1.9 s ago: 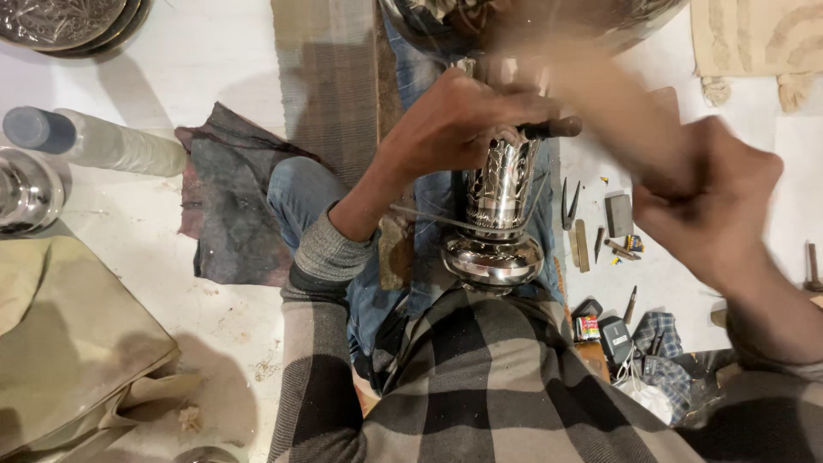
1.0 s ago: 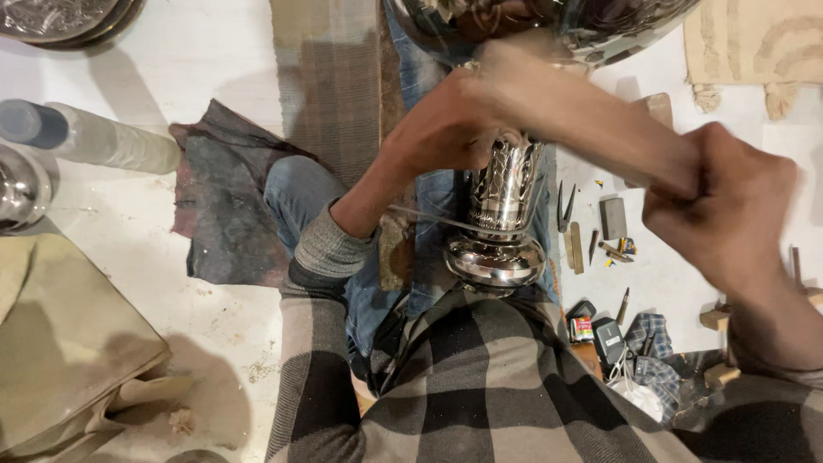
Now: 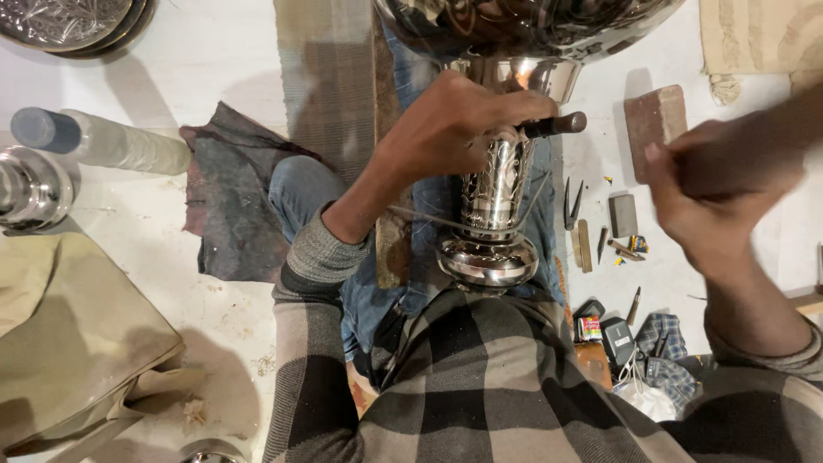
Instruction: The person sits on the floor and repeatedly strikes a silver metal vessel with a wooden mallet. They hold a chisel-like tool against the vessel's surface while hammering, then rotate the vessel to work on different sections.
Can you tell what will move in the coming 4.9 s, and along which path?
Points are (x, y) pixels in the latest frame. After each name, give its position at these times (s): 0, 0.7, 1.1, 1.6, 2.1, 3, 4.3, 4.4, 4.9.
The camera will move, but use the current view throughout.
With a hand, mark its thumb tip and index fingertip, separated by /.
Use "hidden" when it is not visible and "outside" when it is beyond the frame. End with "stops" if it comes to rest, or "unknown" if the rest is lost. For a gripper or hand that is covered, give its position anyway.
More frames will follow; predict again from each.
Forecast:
wooden mallet stick: (752, 148) (582, 141) (711, 144) (604, 122) (734, 133) (726, 40) (709, 26) (672, 18) (653, 22)
dark metal chisel: (550, 126) (535, 169) (575, 155) (564, 150) (556, 128) (597, 80) (607, 81) stops
left hand: (500, 118)/(557, 99) (496, 163)/(540, 150) (526, 164)/(571, 139) (531, 148)/(562, 133) (533, 127)/(554, 112) (566, 95)/(587, 75) (556, 95)/(597, 71) (557, 94)/(595, 72) (561, 83)/(606, 63)
right hand: (658, 168)/(681, 164) (628, 208)/(655, 203) (656, 203)/(681, 189) (675, 184)/(701, 177) (627, 196)/(648, 183) (767, 125)/(806, 58) (762, 127)/(811, 63) (772, 126)/(820, 71) (776, 99)/(822, 29)

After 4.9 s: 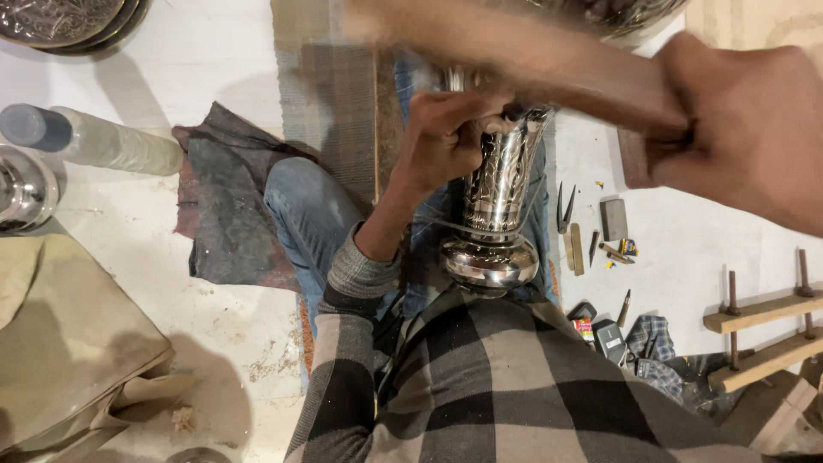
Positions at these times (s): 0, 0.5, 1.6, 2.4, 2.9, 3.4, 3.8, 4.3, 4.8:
wooden mallet stick: (534, 62) (568, 49) (607, 116) (536, 75) (515, 65) (594, 62) (523, 56) (629, 76) (509, 66)
dark metal chisel: (517, 108) (525, 101) (549, 113) hidden hidden (506, 107) (498, 111) (502, 110) (494, 117)
left hand: (479, 108)/(510, 93) (481, 108)/(513, 90) (502, 125)/(540, 99) (469, 128)/(500, 100) (463, 132)/(501, 97) (461, 129)/(499, 94) (457, 121)/(494, 95) (459, 120)/(497, 94) (450, 128)/(496, 97)
right hand: (641, 130)/(668, 70) (680, 152)/(704, 95) (575, 195)/(593, 194) (633, 154)/(666, 121) (623, 150)/(650, 112) (614, 133)/(645, 107) (615, 148)/(647, 116) (613, 140)/(639, 108) (613, 140)/(642, 112)

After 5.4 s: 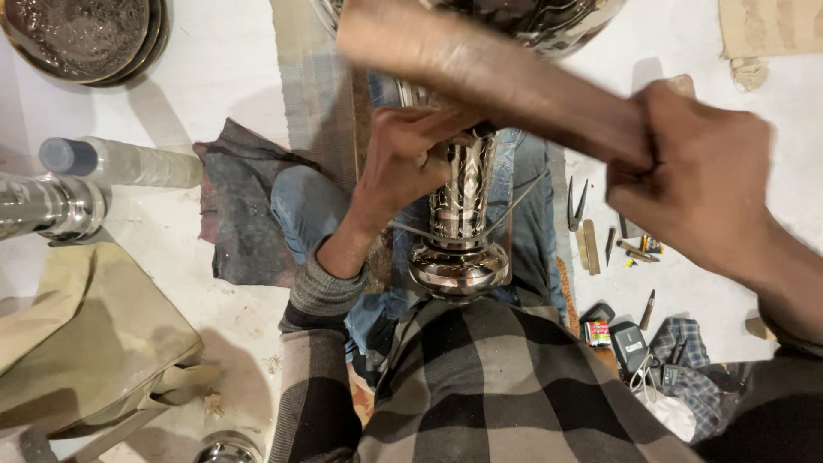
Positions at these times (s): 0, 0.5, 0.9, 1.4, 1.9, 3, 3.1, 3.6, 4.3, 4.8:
wooden mallet stick: (502, 84) (600, 80) (594, 89) (644, 155) (600, 199) (534, 145) (643, 123) (572, 132) (581, 123) (533, 129)
dark metal chisel: (484, 129) (502, 125) (504, 129) (511, 136) (447, 138) (482, 172) (487, 168) (492, 169) (474, 147) (486, 161)
left hand: (444, 127)/(485, 109) (451, 139)/(493, 109) (440, 135)/(495, 112) (446, 130)/(498, 116) (454, 160)/(451, 136) (447, 191)/(485, 153) (445, 188)/(483, 155) (447, 195)/(486, 153) (440, 170)/(472, 133) (451, 196)/(480, 150)
right hand: (612, 158)/(635, 118) (608, 170)/(631, 149) (619, 179)/(650, 161) (629, 221)/(658, 213) (540, 255)/(549, 253) (603, 189)/(618, 178) (597, 183)/(623, 185) (606, 191)/(622, 172) (560, 194)/(575, 187) (596, 175)/(608, 157)

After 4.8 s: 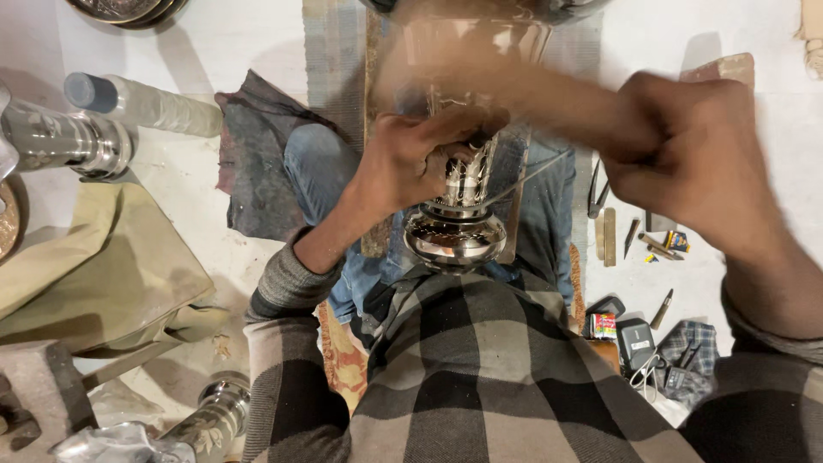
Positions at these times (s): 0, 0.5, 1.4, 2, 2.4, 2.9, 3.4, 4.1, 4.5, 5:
wooden mallet stick: (540, 96) (569, 72) (624, 93) (610, 124) (746, 117) (603, 98) (740, 104) (578, 117) (648, 152) (686, 173)
dark metal chisel: (486, 130) (496, 126) (518, 128) (527, 136) (529, 137) (519, 139) (511, 117) (508, 141) (530, 156) (556, 167)
left hand: (446, 165)/(478, 116) (446, 149)/(486, 114) (453, 142)/(520, 112) (459, 139)/(534, 114) (476, 131)/(535, 116) (465, 127)/(524, 119) (465, 122)/(511, 97) (450, 146)/(510, 116) (472, 147)/(534, 138) (499, 143)/(560, 148)
right hand: (604, 154)/(620, 134) (613, 160)/(639, 133) (615, 164)/(638, 146) (603, 169)/(633, 162) (610, 178)/(628, 179) (625, 181)/(639, 177) (611, 148)/(638, 145) (609, 193)/(636, 207) (605, 211)/(621, 225) (635, 230)/(646, 254)

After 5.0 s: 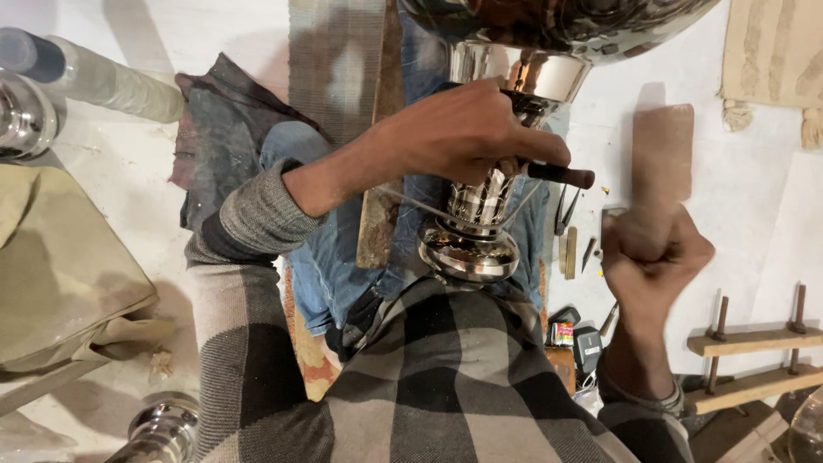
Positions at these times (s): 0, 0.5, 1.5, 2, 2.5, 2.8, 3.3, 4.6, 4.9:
wooden mallet stick: (656, 186) (634, 213) (593, 208) (623, 216) (630, 209) (695, 271) (588, 211) (567, 227) (588, 229)
dark metal chisel: (557, 174) (567, 190) (561, 161) (550, 181) (540, 178) (537, 180) (537, 172) (511, 182) (508, 186)
left hand: (505, 148)/(565, 157) (527, 154)/(575, 171) (513, 154)/(564, 151) (509, 155)/(555, 170) (499, 156)/(547, 167) (493, 152)/(545, 168) (501, 145)/(550, 160) (472, 152)/(521, 167) (469, 153)/(515, 175)
right hand: (613, 232)/(621, 252) (614, 239)/(633, 243) (540, 247)/(558, 261) (559, 242)/(582, 265) (604, 238)/(610, 257) (608, 240)/(630, 246) (570, 245)/(574, 246) (560, 231)/(578, 240) (555, 229)/(570, 236)

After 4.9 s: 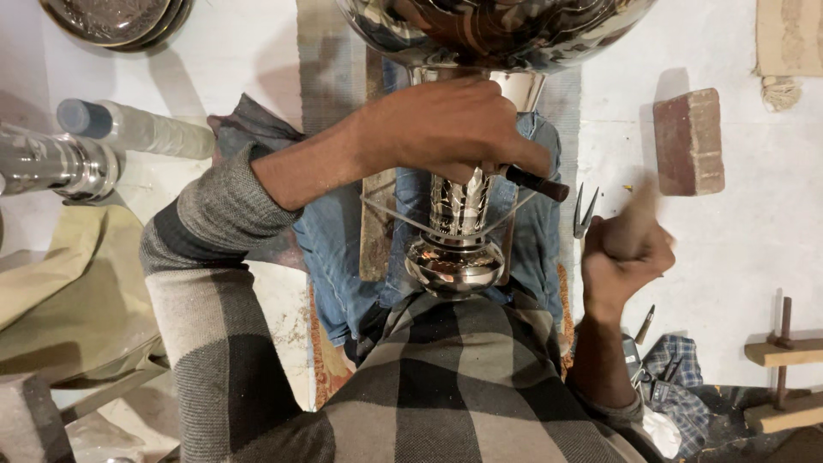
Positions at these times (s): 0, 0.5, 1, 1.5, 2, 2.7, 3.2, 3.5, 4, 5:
wooden mallet stick: (631, 221) (659, 278) (546, 207) (547, 196) (651, 251) (637, 270) (624, 264) (583, 235) (613, 263) (589, 213)
dark metal chisel: (534, 183) (528, 192) (545, 148) (521, 175) (520, 174) (515, 176) (516, 178) (519, 181) (529, 179) (456, 113)
left hand: (491, 153)/(540, 171) (500, 161)/(542, 182) (506, 155)/(554, 135) (481, 153)/(554, 163) (478, 152)/(525, 160) (477, 149)/(524, 160) (485, 146)/(524, 164) (500, 144)/(527, 165) (499, 150)/(540, 167) (451, 86)/(475, 88)
right hand: (595, 224)/(612, 230) (586, 227)/(590, 238) (521, 249)/(533, 249) (526, 232)/(543, 234) (561, 219)/(573, 230) (558, 205)/(572, 218) (546, 215)/(559, 222) (547, 218)/(563, 222) (544, 215)/(564, 215) (523, 235)/(531, 231)

